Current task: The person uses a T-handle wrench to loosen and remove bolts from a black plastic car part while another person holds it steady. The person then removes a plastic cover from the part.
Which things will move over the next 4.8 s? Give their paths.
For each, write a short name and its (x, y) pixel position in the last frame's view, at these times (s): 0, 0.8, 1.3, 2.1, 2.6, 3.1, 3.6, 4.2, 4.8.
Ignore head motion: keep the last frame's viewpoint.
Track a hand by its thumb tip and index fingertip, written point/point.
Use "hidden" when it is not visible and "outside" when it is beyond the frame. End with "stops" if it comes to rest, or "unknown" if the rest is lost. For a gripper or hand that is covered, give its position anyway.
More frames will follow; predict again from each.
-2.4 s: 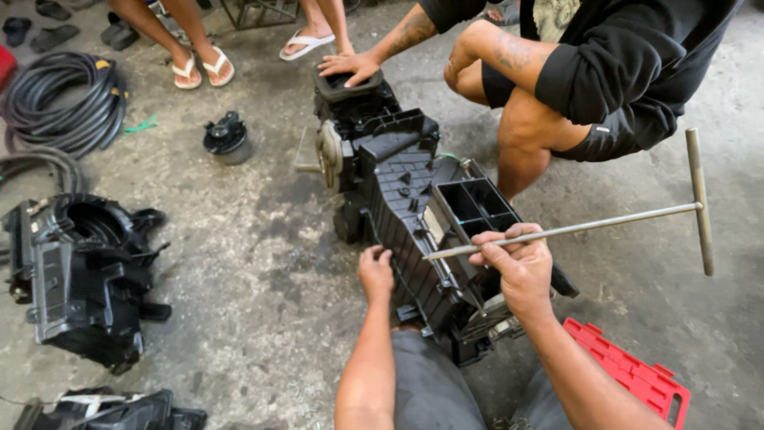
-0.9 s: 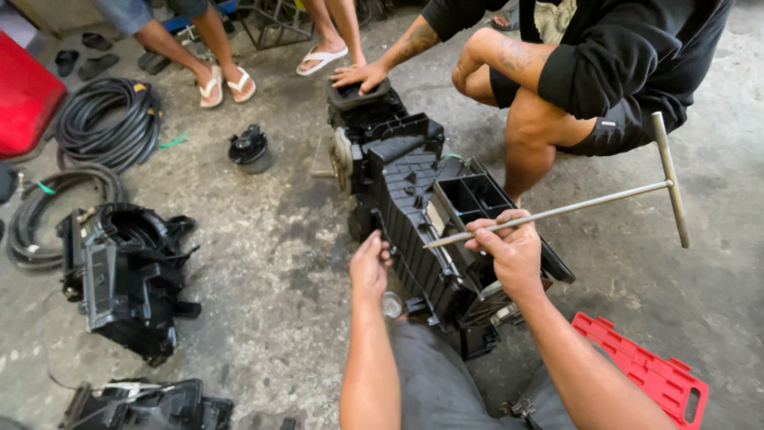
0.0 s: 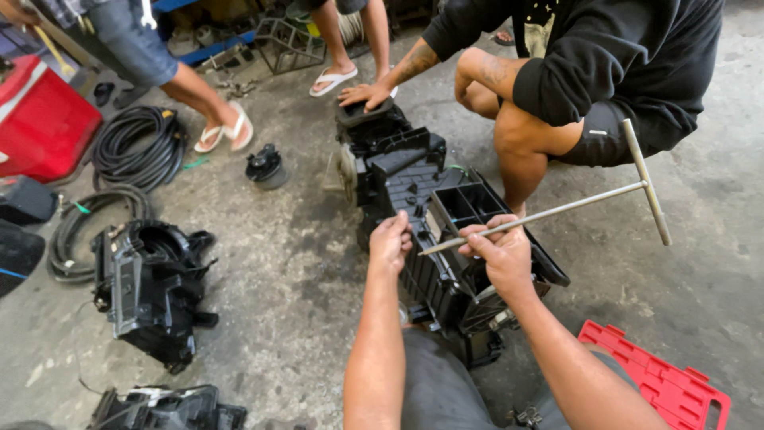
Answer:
metal T-handle wrench: (543, 215) (533, 219) (532, 215) (521, 219) (523, 218) (488, 149) (441, 139) (437, 148) (446, 137)
left hand: (405, 215)/(407, 219) (418, 226)/(417, 226) (416, 227)/(417, 224) (413, 228)/(411, 225) (396, 222)/(402, 220) (409, 224)/(409, 217) (403, 213)/(406, 220) (403, 215)/(406, 222) (416, 219)/(415, 215)
right hand: (475, 235)/(491, 225) (468, 238)/(482, 230) (466, 237)/(481, 227) (459, 238)/(473, 228) (456, 233)/(473, 224) (431, 190)/(438, 185) (415, 194)/(422, 179) (414, 196)/(419, 183) (425, 162)/(425, 154)

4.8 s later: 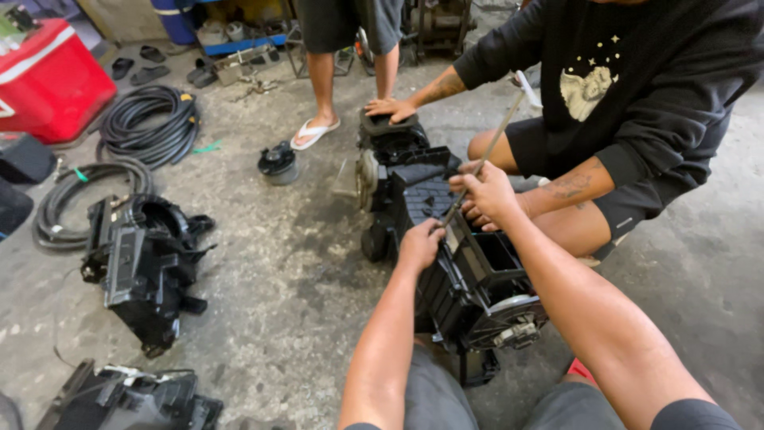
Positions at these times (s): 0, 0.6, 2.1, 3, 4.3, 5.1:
metal T-handle wrench: (487, 153) (459, 145) (459, 142) (461, 150) (476, 163) (471, 165)
left hand: (444, 230)/(442, 226) (450, 213)/(440, 208) (466, 150)/(455, 158) (459, 171)/(452, 170) (460, 197)/(457, 198) (453, 202)/(451, 203)
right hand: (464, 174)/(464, 166) (440, 182)/(448, 179) (470, 115)/(468, 96) (479, 118)/(473, 100) (511, 107)/(496, 81) (485, 109)/(511, 106)

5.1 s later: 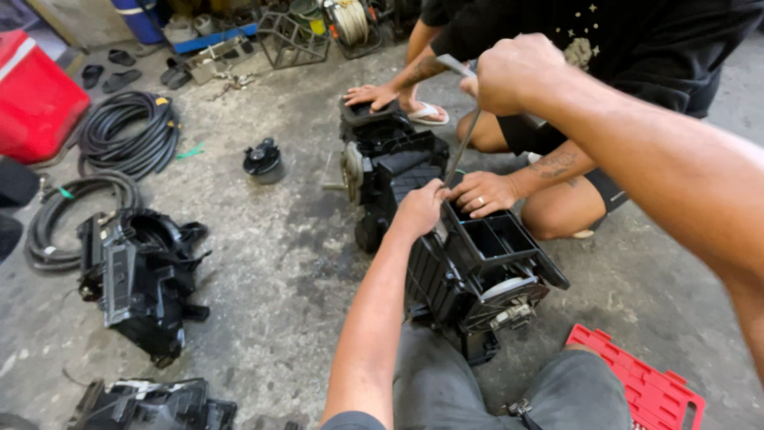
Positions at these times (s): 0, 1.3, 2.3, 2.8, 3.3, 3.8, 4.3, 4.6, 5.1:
metal T-handle wrench: (460, 150) (455, 141) (452, 142) (416, 204) (408, 207) (405, 202) (405, 201) (402, 197) (407, 190)
left hand: (445, 189)/(443, 189) (442, 198)/(439, 195) (434, 222)/(424, 221) (410, 252)/(403, 249) (407, 249)/(402, 246) (403, 248)/(399, 244) (402, 249)/(397, 244) (399, 246)/(392, 242) (409, 213)/(400, 215)
right hand: (468, 92)/(495, 86) (471, 87)/(462, 72) (453, 84)/(477, 78) (404, 167)/(411, 161) (392, 169)/(399, 163) (388, 163)/(396, 158) (388, 160)/(394, 154) (395, 162)/(392, 156) (411, 156)/(408, 151)

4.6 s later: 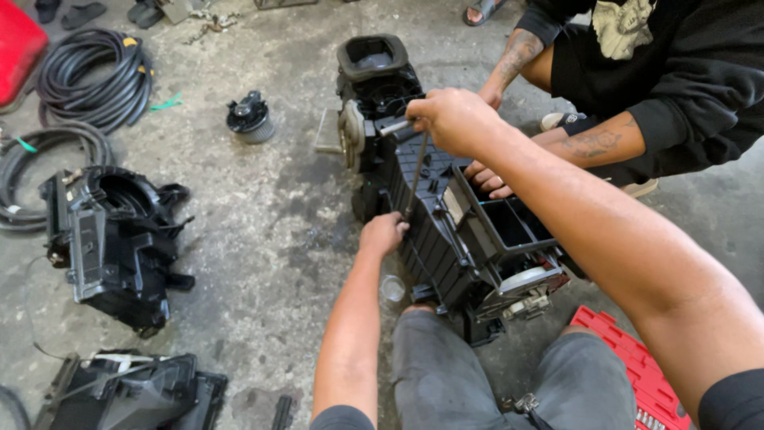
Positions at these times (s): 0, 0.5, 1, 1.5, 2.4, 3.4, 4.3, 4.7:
metal T-handle wrench: (419, 170) (426, 162) (429, 171) (441, 169) (469, 171) (449, 166) (453, 168) (445, 165)
left hand: (410, 223)/(402, 219) (426, 189)/(414, 190) (426, 198)/(416, 197) (439, 190)/(427, 192) (454, 194)/(447, 189) (456, 181)/(436, 180) (449, 183)/(438, 177) (446, 184)/(435, 182)
right hand: (419, 129)/(415, 121) (436, 122)/(432, 115) (434, 138)/(457, 130) (437, 132)/(459, 130) (470, 144)/(491, 144) (445, 137)/(474, 136) (459, 139)/(431, 109) (446, 145)/(465, 144)

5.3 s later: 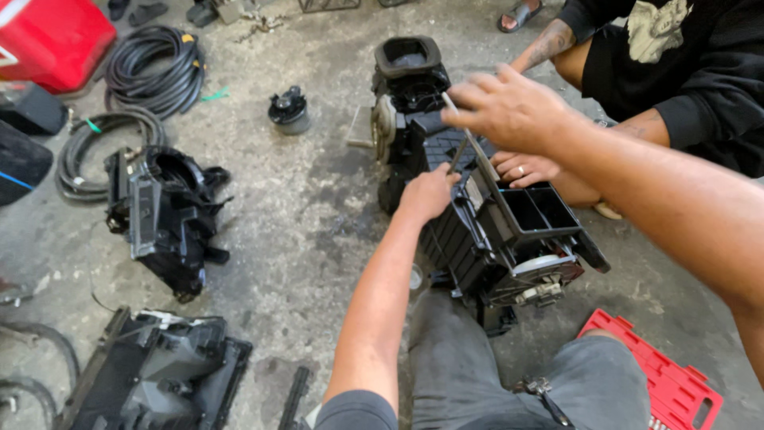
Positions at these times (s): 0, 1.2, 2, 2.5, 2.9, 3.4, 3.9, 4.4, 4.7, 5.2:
metal T-handle wrench: (458, 153) (449, 154) (457, 156) (454, 150) (443, 136) (473, 144) (469, 145) (479, 147) (479, 146) (476, 152)
left hand: (457, 176)/(449, 174) (447, 178)/(443, 177) (447, 187)/(442, 187) (457, 166)/(450, 163) (454, 162)/(447, 161) (470, 161)/(462, 163) (466, 165)/(459, 166) (470, 171)/(463, 173) stops
right hand: (478, 129)/(463, 108) (466, 134)/(458, 125) (458, 109)/(484, 122) (454, 113)/(475, 118) (461, 128)/(462, 113) (481, 128)/(506, 128) (485, 130)/(484, 117) (498, 127)/(492, 114) (482, 109)/(502, 128) (485, 114)/(501, 116)

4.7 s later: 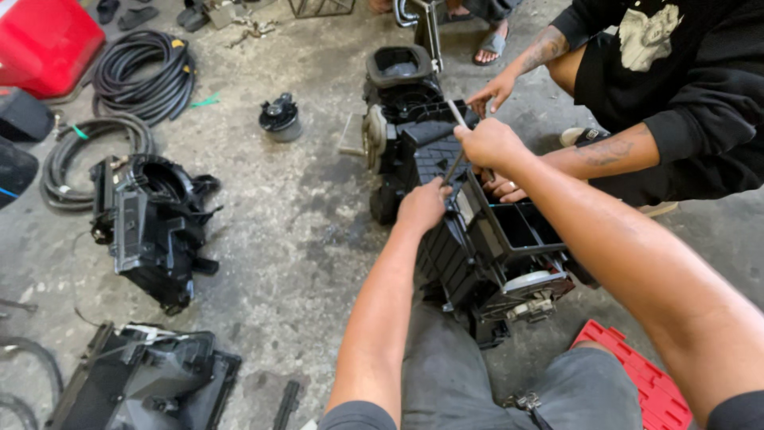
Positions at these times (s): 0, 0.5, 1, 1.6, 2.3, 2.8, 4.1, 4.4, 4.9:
metal T-handle wrench: (455, 165) (452, 171) (454, 166) (447, 175) (454, 187) (513, 266) (514, 286) (551, 265) (629, 235)
left hand: (447, 189)/(443, 188) (445, 192)/(441, 193) (442, 196)/(437, 198) (437, 208)/(430, 200) (410, 217)/(408, 208) (381, 240)/(386, 235) (413, 220)/(415, 225) (447, 200)/(450, 210) (489, 185)/(495, 193)
right hand: (456, 130)/(476, 148) (458, 136)/(475, 138) (491, 152)/(452, 132) (462, 148)/(473, 138) (495, 160)/(511, 163) (609, 282)/(567, 293) (613, 305)/(573, 313) (672, 283)/(632, 293) (751, 267)/(738, 258)

